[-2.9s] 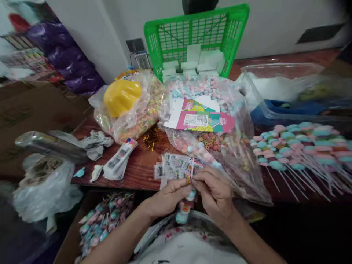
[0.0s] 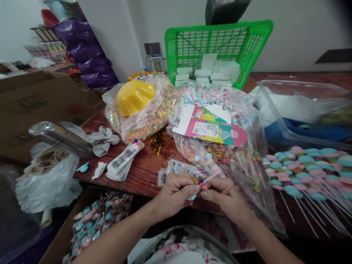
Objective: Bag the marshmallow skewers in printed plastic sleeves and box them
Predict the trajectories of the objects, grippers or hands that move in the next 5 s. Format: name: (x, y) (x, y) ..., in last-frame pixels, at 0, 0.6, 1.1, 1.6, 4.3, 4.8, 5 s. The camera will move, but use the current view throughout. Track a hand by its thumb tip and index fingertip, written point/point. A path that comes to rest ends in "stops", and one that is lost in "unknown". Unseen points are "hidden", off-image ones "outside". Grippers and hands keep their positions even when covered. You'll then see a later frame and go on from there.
marshmallow skewer in printed sleeve: (193, 193) (180, 235) (175, 229) hidden hidden hidden hidden
pastel marshmallow skewer with blue ends: hidden hidden hidden hidden outside outside (328, 183)
gold twist tie: (196, 180) (206, 225) hidden hidden hidden hidden hidden
left hand: (202, 189)/(199, 200) (214, 255)/(205, 254) (204, 260)/(199, 254) (211, 170)/(216, 166) (193, 181)/(199, 183) (192, 181)/(199, 180) (194, 176)/(195, 180)
right hand: (200, 190)/(201, 195) (216, 256)/(203, 248) (209, 256)/(201, 249) (214, 156)/(210, 163) (340, 201)/(342, 204) outside unknown

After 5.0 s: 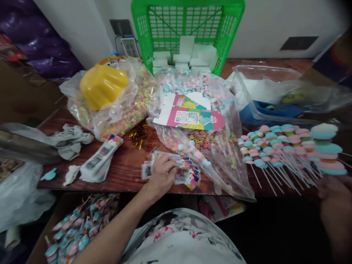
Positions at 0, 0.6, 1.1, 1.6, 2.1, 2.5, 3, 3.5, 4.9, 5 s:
pastel marshmallow skewer with blue ends: (283, 154) (216, 173) (205, 173) (201, 172) (201, 174) (199, 175) (194, 176) (204, 181) (197, 194) (197, 188)
printed clear plastic sleeve: (181, 170) (179, 169) (178, 172) (178, 172) (179, 172) (179, 173) (178, 172) (186, 179) (195, 195) (194, 189)
left hand: (176, 165)/(178, 169) (176, 167)/(175, 170) (178, 169)/(176, 170) (179, 170)/(179, 172) (179, 171)/(178, 174) (180, 173)/(178, 175) (177, 175)/(181, 163) (186, 182)/(191, 175) (206, 221)/(209, 166) (198, 211)/(202, 185)

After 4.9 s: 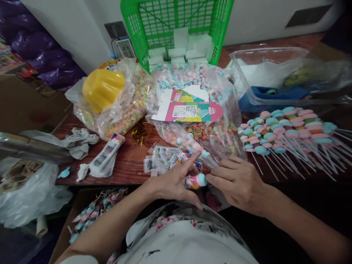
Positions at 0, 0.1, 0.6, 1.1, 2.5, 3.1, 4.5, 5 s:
pastel marshmallow skewer with blue ends: (193, 181) (193, 176) (192, 176) (186, 177) (174, 186) (152, 201) (124, 184) (160, 172)
printed clear plastic sleeve: (190, 182) (190, 177) (191, 176) (189, 177) (174, 186) (152, 201) (124, 184) (160, 172)
gold twist tie: hidden hidden hidden hidden hidden hidden (137, 142) (163, 154)
left hand: (202, 206)/(205, 155) (196, 198)/(199, 174) (199, 182)/(194, 179) (199, 186)/(199, 178) (178, 167)/(177, 179) (171, 187)/(168, 197) (131, 164)/(135, 169) (164, 156)/(163, 168)
right hand: (216, 180)/(208, 182) (221, 175)/(211, 176) (214, 174)/(208, 178) (218, 164)/(210, 170) (182, 162)/(178, 165) (176, 175)/(173, 182) (143, 144)/(141, 147) (171, 155)/(162, 153)

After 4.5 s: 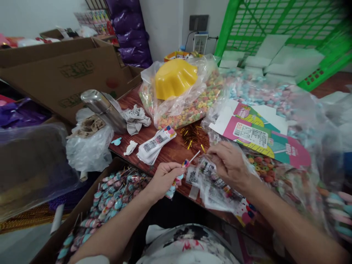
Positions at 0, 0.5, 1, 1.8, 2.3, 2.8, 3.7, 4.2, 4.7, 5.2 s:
pastel marshmallow skewer with blue ends: (174, 186) (225, 200) (244, 205) (247, 238) outside outside outside (219, 211) (108, 226) hidden
printed clear plastic sleeve: (174, 186) (225, 200) (244, 205) (247, 238) outside outside outside (219, 211) (108, 226) hidden
gold twist tie: (203, 149) (232, 180) (255, 194) (279, 247) outside hidden hidden hidden hidden hidden
left hand: (186, 169)/(186, 174) (238, 186)/(228, 196) (257, 199)/(251, 207) (288, 260)/(266, 253) outside outside (336, 227)/(351, 238) (221, 218)/(226, 216) (112, 228)/(113, 223) (239, 215)/(251, 210)
right hand: (211, 156)/(206, 157) (243, 187)/(232, 179) (261, 204)/(254, 205) (274, 247)/(273, 254) outside outside (309, 232)/(308, 242) (227, 214)/(231, 218) (208, 244)/(196, 247) outside

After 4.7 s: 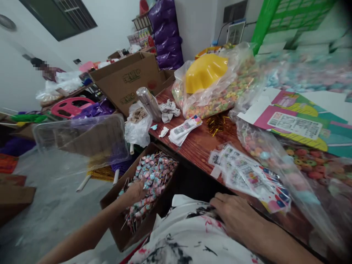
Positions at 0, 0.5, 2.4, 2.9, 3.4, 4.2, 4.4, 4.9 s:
pastel marshmallow skewer with pink ends: hidden hidden hidden outside (326, 210) (302, 206) (290, 193) (290, 195)
printed clear plastic sleeve: hidden (258, 174) (270, 178) (262, 178) (261, 176) (257, 178) (259, 177) (262, 184)
left hand: (148, 186)/(149, 184) (261, 194)/(276, 193) (259, 172)/(262, 177) (256, 173)/(254, 174) (259, 175)/(256, 176) (263, 180)/(260, 180) (263, 179)/(261, 179) (267, 198)/(270, 192)
right hand: (224, 214)/(213, 215) (299, 255)/(280, 245) unknown

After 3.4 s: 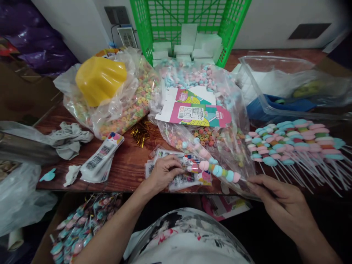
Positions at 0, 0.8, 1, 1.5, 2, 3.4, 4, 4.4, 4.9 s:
pastel marshmallow skewer with pink ends: (220, 172) (211, 178) (203, 174) (201, 180) (205, 187) (196, 187) (184, 193) (187, 199) (165, 229)
printed clear plastic sleeve: (186, 170) (184, 175) (185, 173) (188, 179) (195, 187) (197, 185) (184, 194) (188, 200) (163, 233)
left hand: (185, 170)/(184, 172) (188, 173)/(187, 173) (187, 173)/(187, 173) (194, 187)/(195, 180) (212, 206)/(206, 192) (200, 177)/(194, 179) (182, 178)/(189, 181) (191, 186)/(192, 197) (185, 209)/(181, 215)
right hand: (250, 185)/(246, 183) (242, 192)/(236, 188) (234, 184)/(225, 183) (242, 185)/(227, 182) (253, 188)/(236, 191) (209, 178)/(203, 173) (190, 178)/(186, 181) (193, 178)/(192, 183) (196, 200)/(181, 198)

